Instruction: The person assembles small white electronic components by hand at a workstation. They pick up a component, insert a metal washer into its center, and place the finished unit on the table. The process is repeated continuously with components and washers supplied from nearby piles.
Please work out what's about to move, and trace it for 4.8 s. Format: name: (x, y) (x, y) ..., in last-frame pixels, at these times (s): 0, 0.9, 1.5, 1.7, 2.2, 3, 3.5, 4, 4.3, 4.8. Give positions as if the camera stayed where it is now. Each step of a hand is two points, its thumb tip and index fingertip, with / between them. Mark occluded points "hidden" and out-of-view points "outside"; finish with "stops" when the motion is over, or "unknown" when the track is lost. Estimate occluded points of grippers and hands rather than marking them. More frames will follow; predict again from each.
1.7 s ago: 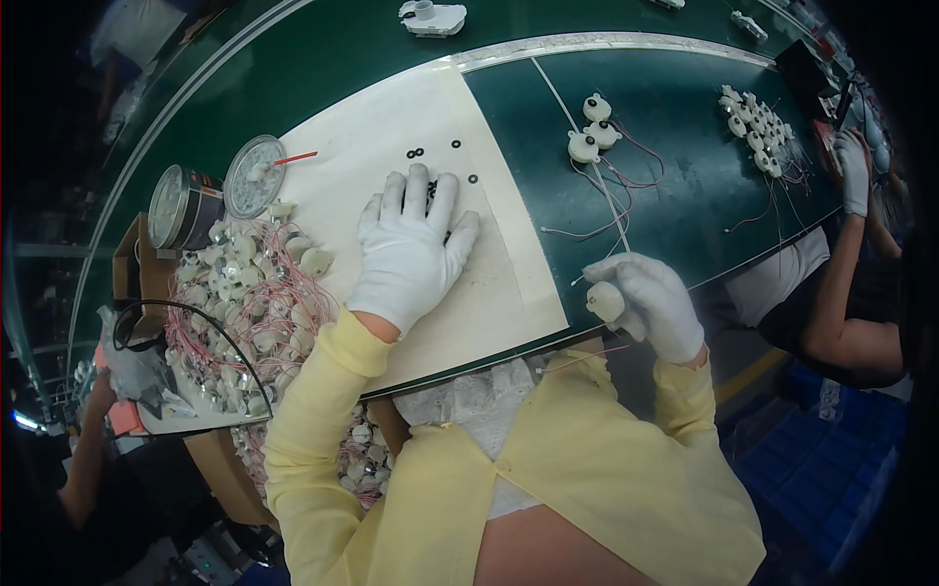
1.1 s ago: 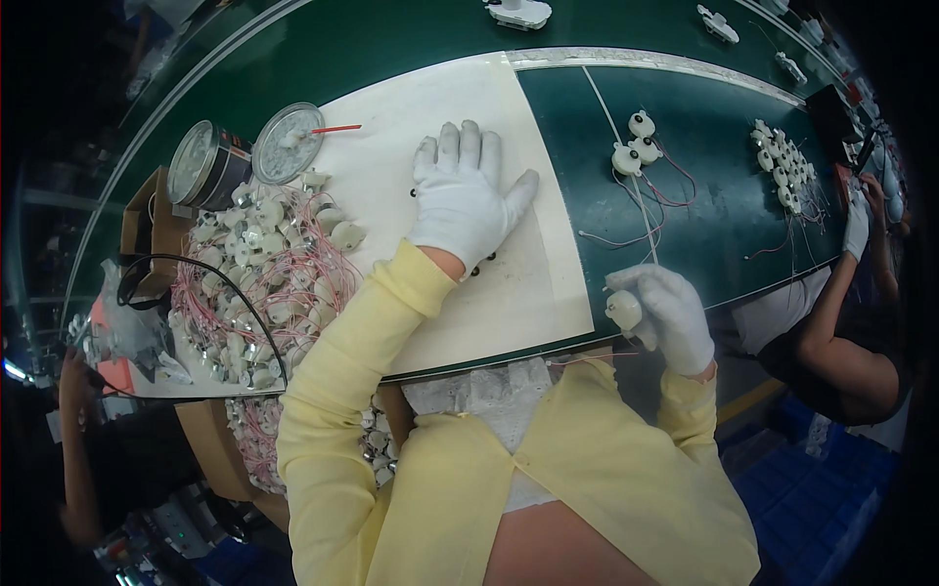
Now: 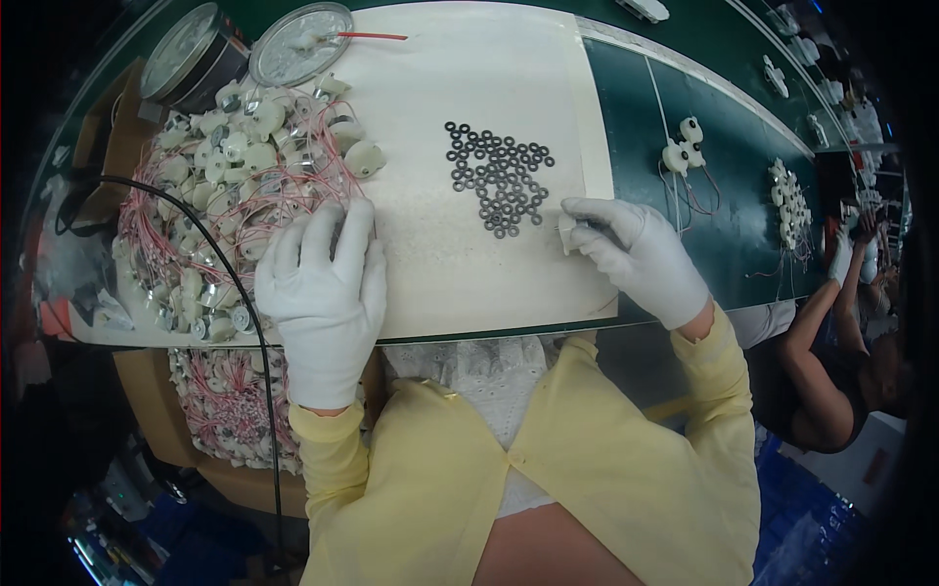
white motor component with pink wires: (571, 233) (573, 232) (555, 249) (563, 253) (552, 255) (555, 247) (578, 257) (581, 262) (577, 260) (617, 256)
small black washer: hidden (534, 248) (534, 248) (534, 248) (537, 247) (543, 252) hidden hidden hidden (619, 249)
left hand: (359, 243)/(356, 200) (512, 293)/(515, 236) (386, 227)/(374, 166) (384, 225)/(375, 167) (398, 218)/(389, 159) (401, 219)/(392, 163) (407, 220)/(397, 165) (411, 219)/(410, 160) stops
right hand: (576, 238)/(568, 212) (580, 243)/(570, 208) (567, 254)/(551, 224) (568, 253)/(553, 231) (561, 259)/(550, 234) (584, 258)/(553, 244) (598, 267)/(580, 256) (602, 273)/(592, 264) (579, 266)/(581, 251) (649, 229)/(650, 212)

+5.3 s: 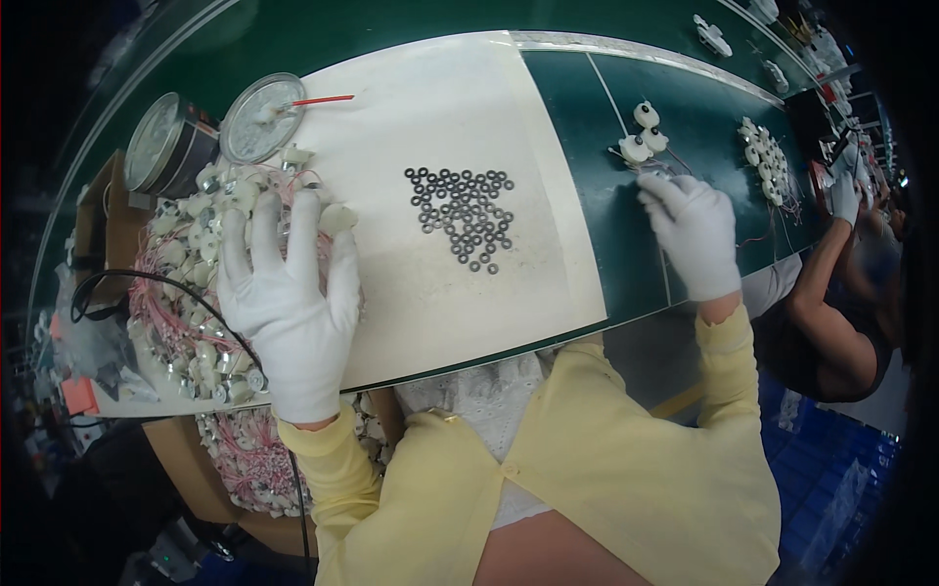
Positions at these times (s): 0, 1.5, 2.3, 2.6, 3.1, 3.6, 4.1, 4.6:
white motor component with pink wires: hidden (490, 382) (580, 245) (561, 244) (539, 241) (537, 252) (553, 259) (559, 263)
white motor component with pink wires: (337, 221) (337, 221) (367, 230) (405, 297) stops
left hand: (332, 239)/(311, 193) (462, 374)/(438, 292) (385, 234)/(364, 227) (425, 283)/(399, 275) (438, 281)/(407, 277) (440, 281)/(407, 275) (432, 282)/(403, 274) (429, 280)/(402, 272)
right hand: (645, 198)/(647, 188) (479, 399)/(444, 356) (583, 252)/(576, 229) (570, 254)/(552, 230) (552, 253)/(531, 222) (553, 259)/(541, 238) (578, 268)/(557, 249) (579, 261)/(564, 246)

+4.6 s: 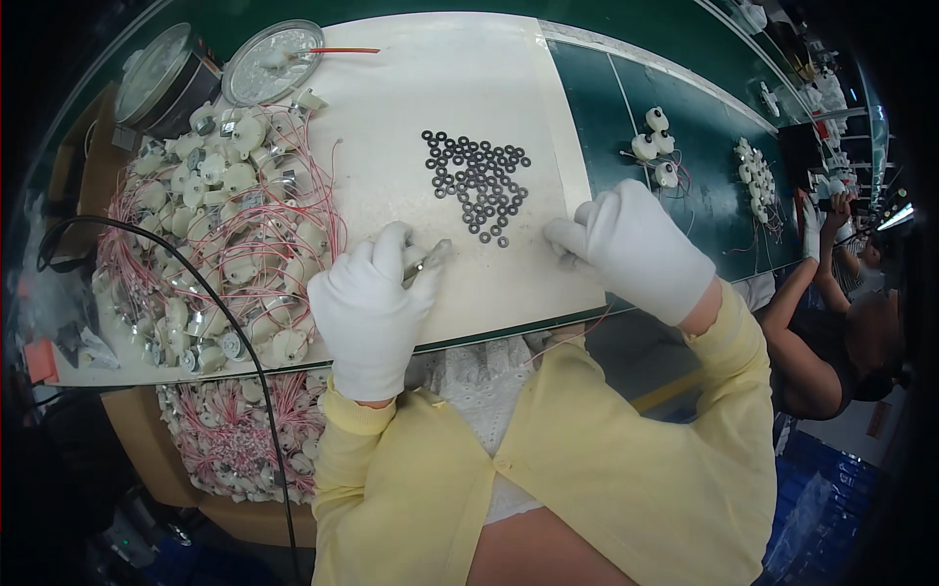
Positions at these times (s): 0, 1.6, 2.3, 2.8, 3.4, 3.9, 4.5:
white motor component with pink wires: (566, 246) (669, 175) stops
white motor component with pink wires: (412, 262) (400, 263) (401, 263) (467, 323) (615, 217) (576, 226) (561, 205)
left hand: (431, 250)/(406, 237) (425, 251)/(397, 237) (426, 251)/(398, 236) (448, 298)/(456, 311) (327, 100)/(310, 78) (374, 173)/(365, 166) (400, 265)/(386, 203)
right hand: (581, 248)/(570, 232) (665, 185)/(668, 177) (690, 164)/(684, 153) (462, 333)/(446, 287) (653, 186)/(565, 173) (563, 231)/(563, 200) (567, 203)/(550, 181)

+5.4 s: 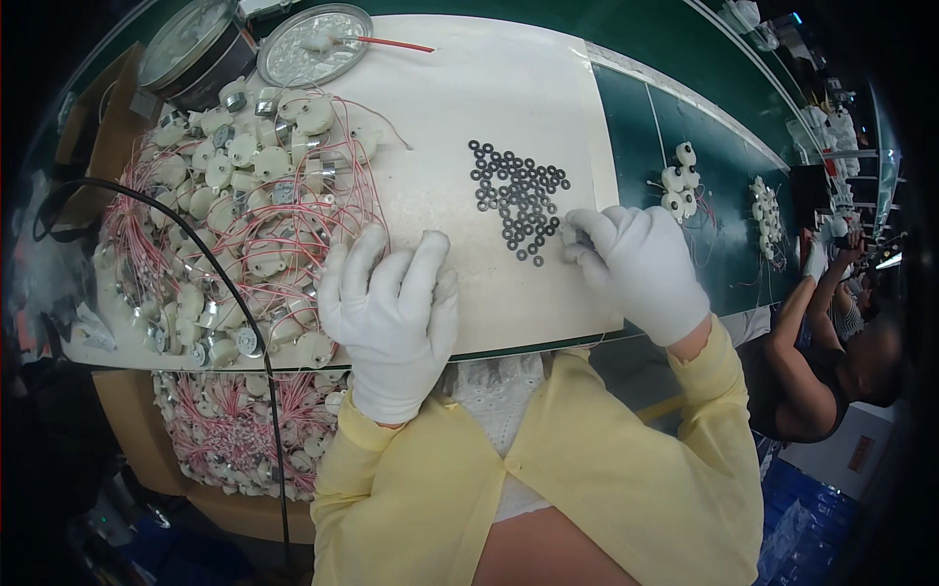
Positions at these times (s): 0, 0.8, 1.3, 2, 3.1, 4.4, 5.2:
white motor component with pink wires: (572, 239) (602, 221) (615, 234) (704, 200) (696, 199) stops
white motor component with pink wires: hidden (435, 272) (423, 271) (422, 273) hidden (432, 244) (438, 274)
small black washer: hidden (591, 218) hidden hidden (700, 199) stops
left hand: (448, 278)/(437, 232) (452, 268)/(430, 222) (440, 267)/(424, 222) (445, 273)/(430, 227) (464, 264)/(452, 228) (461, 246)/(466, 220) (456, 274)/(461, 255)
right hand: (572, 245)/(581, 221) (612, 219)/(611, 211) (614, 253)/(611, 217) (691, 208)/(690, 183) (571, 319)/(570, 288) (570, 329)/(568, 311) (567, 329)/(564, 309)

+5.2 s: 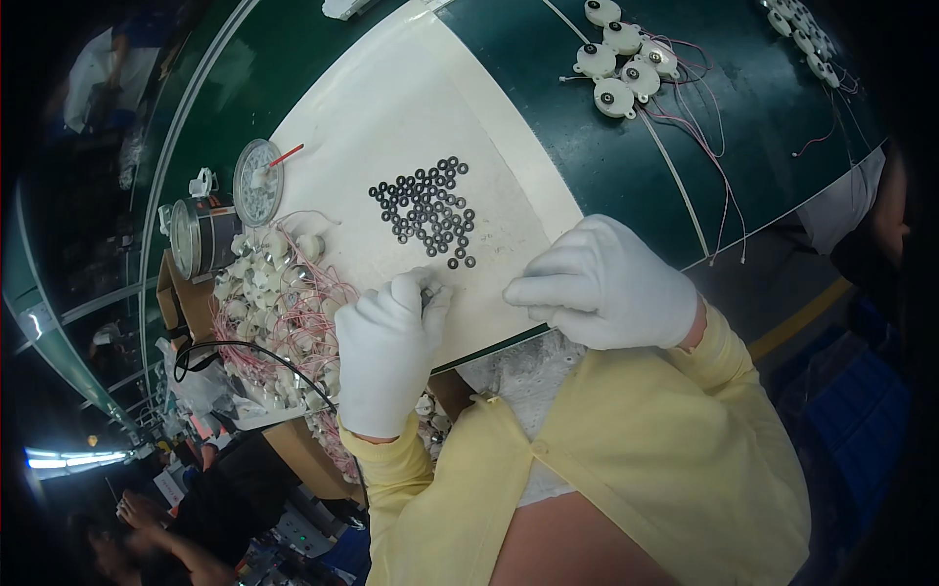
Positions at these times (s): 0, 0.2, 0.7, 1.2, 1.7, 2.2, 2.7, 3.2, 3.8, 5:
white motor component with pink wires: (430, 293) (432, 292) (429, 297) (424, 324) (432, 339) (449, 338) (775, 143) (673, 26) (639, 15) (639, 15)
small black washer: hidden hidden (439, 288) (424, 319) (434, 323) (447, 328) (588, 135) (671, 19) (634, 5) (634, 5)
left hand: (433, 293)/(420, 280) (436, 290)/(420, 277) (412, 285)/(414, 275) (354, 301)/(403, 274) (392, 305)/(427, 304) (416, 341)/(465, 319) (344, 286)/(354, 270) (311, 237)/(298, 232) (332, 252)/(315, 247) (242, 550)/(238, 485)
right hand: (544, 312)/(523, 296) (547, 311)/(524, 296) (547, 303)/(525, 290) (447, 347)/(422, 294) (440, 349)/(406, 308) (453, 363)/(421, 309) (761, 154)/(757, 106) (688, 52)/(649, 12) (667, 9)/outside (737, 188)/(703, 157)

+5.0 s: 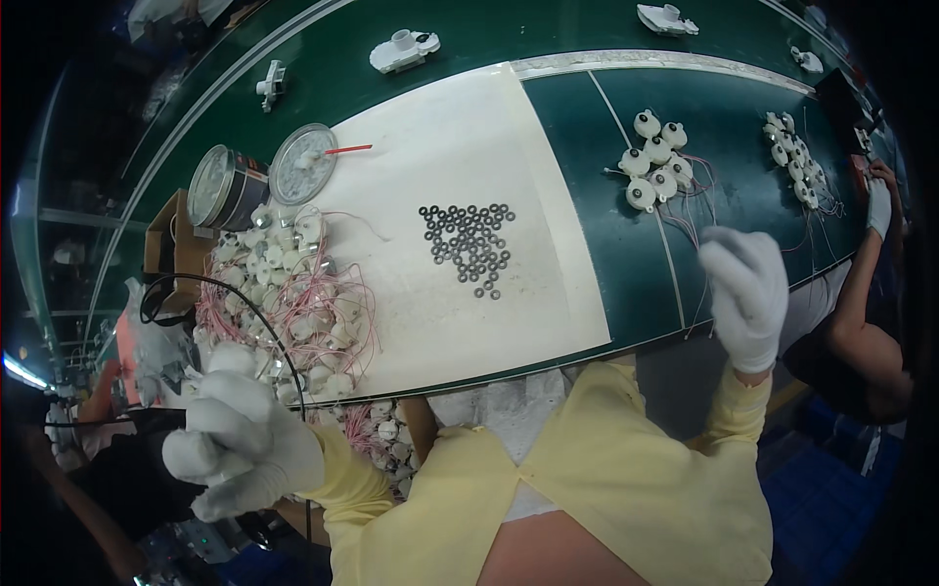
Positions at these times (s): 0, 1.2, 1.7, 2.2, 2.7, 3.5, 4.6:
white motor component with pink wires: (191, 454) (409, 263) (428, 305) (405, 306) (460, 329) (468, 360) (691, 158)
small black washer: hidden hidden hidden (410, 296) (459, 316) hidden (688, 152)
left hand: (201, 519)/(226, 440) (422, 265)/(415, 244) (434, 309)/(408, 306) (377, 286)/(408, 281) (419, 314)/(456, 310) (444, 330)/(468, 338) (465, 362)/(467, 389)
right hand: (717, 274)/(699, 246) (583, 312)/(562, 291) (584, 310)/(562, 291) (566, 314)/(546, 283) (458, 352)/(450, 301) (469, 368)/(444, 333) (702, 173)/(683, 131)

